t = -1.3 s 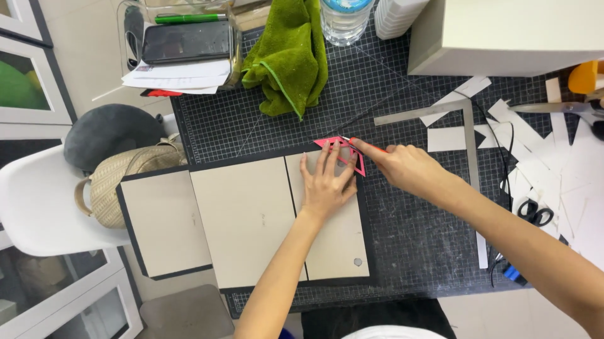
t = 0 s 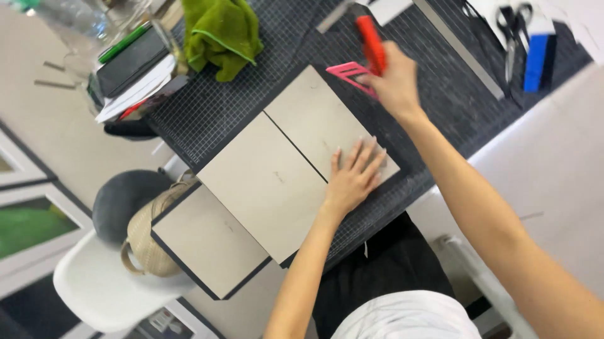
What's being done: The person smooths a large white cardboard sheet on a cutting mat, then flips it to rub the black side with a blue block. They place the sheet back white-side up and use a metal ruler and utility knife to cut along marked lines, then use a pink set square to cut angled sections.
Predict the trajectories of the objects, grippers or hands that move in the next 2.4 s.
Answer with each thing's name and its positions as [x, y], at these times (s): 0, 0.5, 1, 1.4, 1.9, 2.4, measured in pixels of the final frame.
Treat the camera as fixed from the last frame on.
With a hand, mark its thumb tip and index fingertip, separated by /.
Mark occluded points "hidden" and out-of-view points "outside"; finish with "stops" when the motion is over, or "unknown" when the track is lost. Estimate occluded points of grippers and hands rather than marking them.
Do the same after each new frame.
pink set square: [353, 76] [396, 170] [393, 170] [393, 171] [399, 170] [398, 169]
red utility knife: [371, 42] [422, 159] [418, 158] [441, 182] [415, 178] [440, 204]
left hand: [379, 173]/[384, 151] [396, 189]/[404, 161] [393, 184]/[401, 157] [396, 183]/[398, 155] [400, 181]/[400, 155] [396, 174]/[400, 153]
right hand: [357, 80]/[370, 55] [395, 173]/[415, 166] [390, 174]/[410, 169] [433, 189]/[432, 184] [413, 201]/[414, 172] [426, 218]/[444, 194]

